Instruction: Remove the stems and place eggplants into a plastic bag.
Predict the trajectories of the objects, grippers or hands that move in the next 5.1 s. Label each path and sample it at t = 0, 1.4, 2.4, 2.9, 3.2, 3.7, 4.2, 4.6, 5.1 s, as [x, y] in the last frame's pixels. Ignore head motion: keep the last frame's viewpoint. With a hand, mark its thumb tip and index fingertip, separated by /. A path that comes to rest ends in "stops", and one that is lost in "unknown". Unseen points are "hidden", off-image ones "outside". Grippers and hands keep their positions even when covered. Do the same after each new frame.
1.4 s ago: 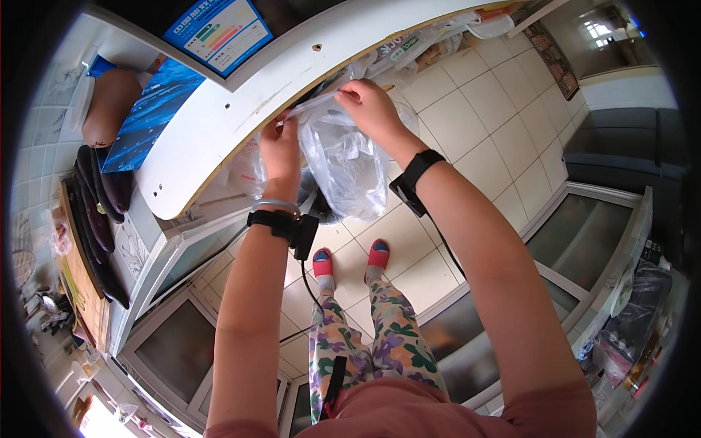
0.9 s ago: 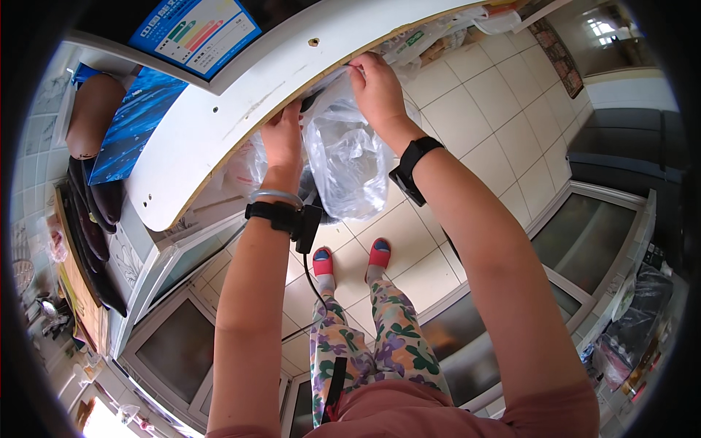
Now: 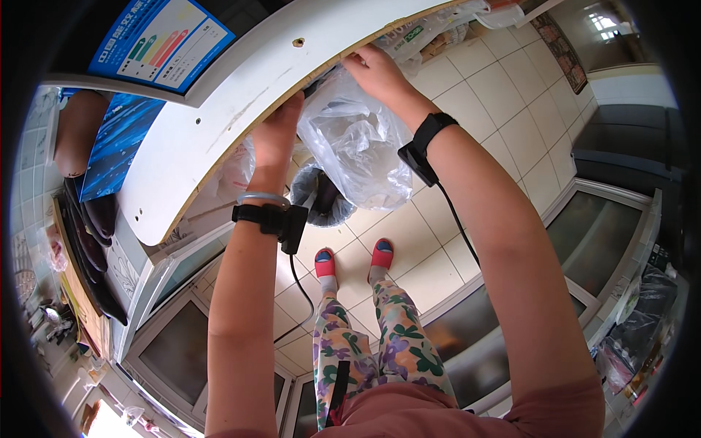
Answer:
left hand: [292, 92]/[285, 80] [305, 95]/[297, 87] [306, 90]/[299, 85] [293, 91]/[290, 87] [288, 89]/[283, 87] [289, 89]/[281, 87] [290, 90]/[282, 90] [290, 93]/[284, 91] [292, 103]/[290, 102]
right hand: [342, 58]/[338, 52] [332, 63]/[333, 61] [330, 75]/[327, 67] [333, 68]/[328, 67] [328, 63]/[330, 62] [331, 78]/[329, 70] [336, 65]/[335, 61] [333, 76]/[332, 71] [328, 67]/[332, 67]

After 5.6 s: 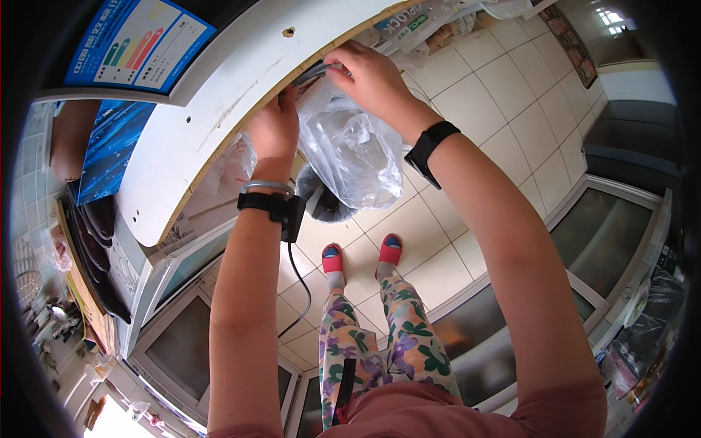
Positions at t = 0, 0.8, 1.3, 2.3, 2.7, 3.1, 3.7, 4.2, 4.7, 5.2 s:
clear plastic bag: [350, 142] [343, 145] [342, 148] [431, 273] stops
left hand: [292, 90]/[285, 90] [290, 91]/[285, 91] [282, 120]/[270, 110] [335, 285]/[344, 272] [411, 296]/[421, 285] [450, 431]/[460, 430] outside [487, 435]/[498, 432] [484, 429]/[489, 431] [488, 418]/[492, 419]
right hand: [330, 71]/[332, 62] [335, 68]/[336, 63] [327, 61]/[329, 55] [442, 326]/[447, 317] [437, 399]/[444, 395] outside outside outside [459, 437]/outside outside

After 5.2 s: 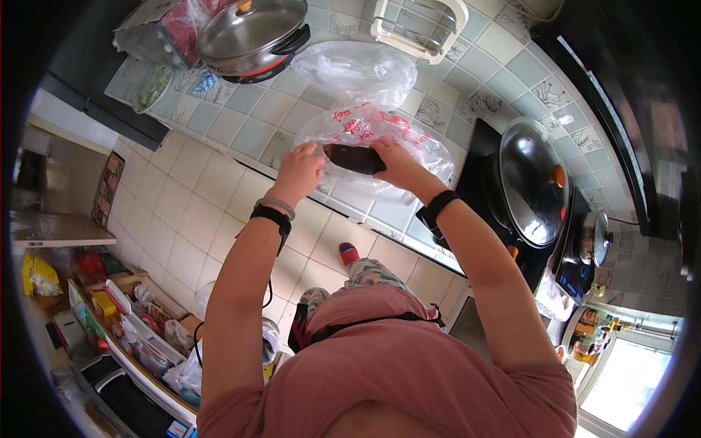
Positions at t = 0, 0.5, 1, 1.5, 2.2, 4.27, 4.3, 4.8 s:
plastic bag with red print: [372, 145] [355, 129] [354, 135] [350, 115] [345, 134] hidden hidden hidden
dark purple eggplant: [359, 159] [388, 94] [417, 77] [413, 80] [272, 183] [205, 380] [207, 380] [230, 372]
left hand: [318, 171]/[319, 164] [324, 151]/[324, 151] [311, 153]/[311, 152] [312, 154]/[315, 135] [293, 241]/[282, 215] [225, 374]/[226, 376] [226, 373]/[227, 377] [242, 360]/[240, 367]
right hand: [376, 176]/[369, 147] [393, 122]/[382, 93] [444, 79]/[420, 70] [421, 85]/[417, 73] [287, 197]/[280, 173] [200, 376]/[187, 369] [200, 376]/[184, 369] [232, 355]/[226, 360]

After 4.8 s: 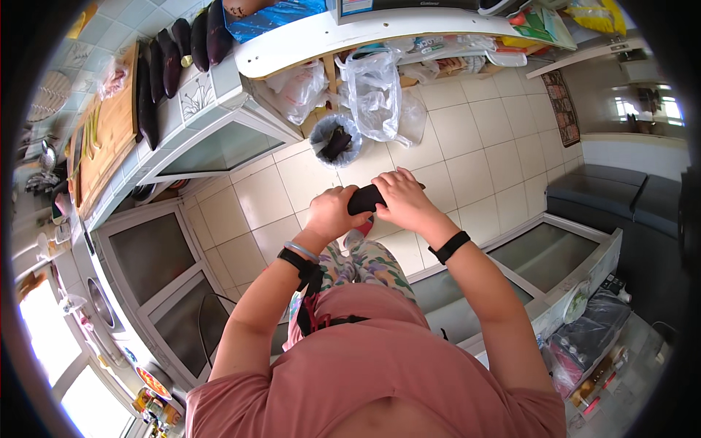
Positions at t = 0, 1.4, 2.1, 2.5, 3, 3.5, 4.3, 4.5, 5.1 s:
dark purple eggplant: [368, 197] [326, 185] [300, 160] [288, 148] [320, 183] [306, 176] hidden hidden hidden
dark purple eggplant half: hidden hidden [342, 152] [369, 135] [345, 185] [337, 139] hidden hidden hidden
left hand: [365, 215]/[357, 193] [322, 205]/[317, 174] [315, 172]/[294, 143] [302, 151]/[286, 137] [322, 172]/[321, 173] [312, 169]/[302, 177] [307, 181]/[308, 182] [331, 181]/[331, 179] [378, 206]/[385, 204]
right hand: [379, 205]/[378, 185] [345, 198]/[339, 170] [331, 175]/[340, 135] [349, 142]/[365, 120] [335, 178]/[337, 178] [360, 180]/[364, 175] [417, 239]/[418, 237] [430, 234]/[416, 238] [411, 352]/[413, 358]

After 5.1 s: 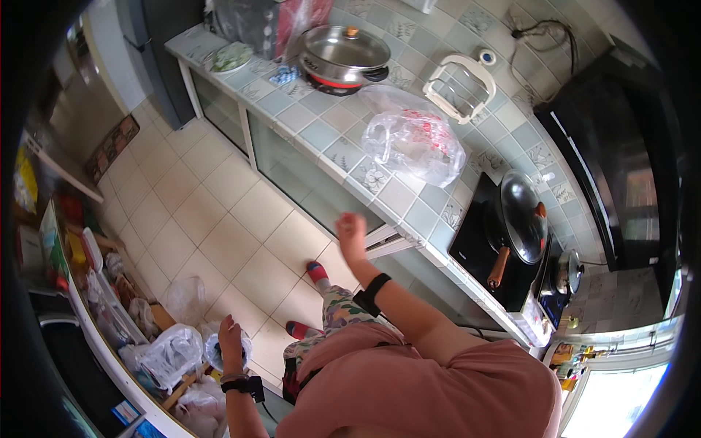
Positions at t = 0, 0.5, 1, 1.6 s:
plastic bag with red print: [414, 145] [414, 145] [275, 150] [213, 278]
left hand: [235, 324]/[231, 317] [287, 217]/[281, 205] [239, 202]/[203, 200] [190, 323]/[195, 306]
right hand: [337, 223]/[343, 215] [435, 156]/[434, 159] [343, 114]/[334, 119] [224, 240]/[220, 241]

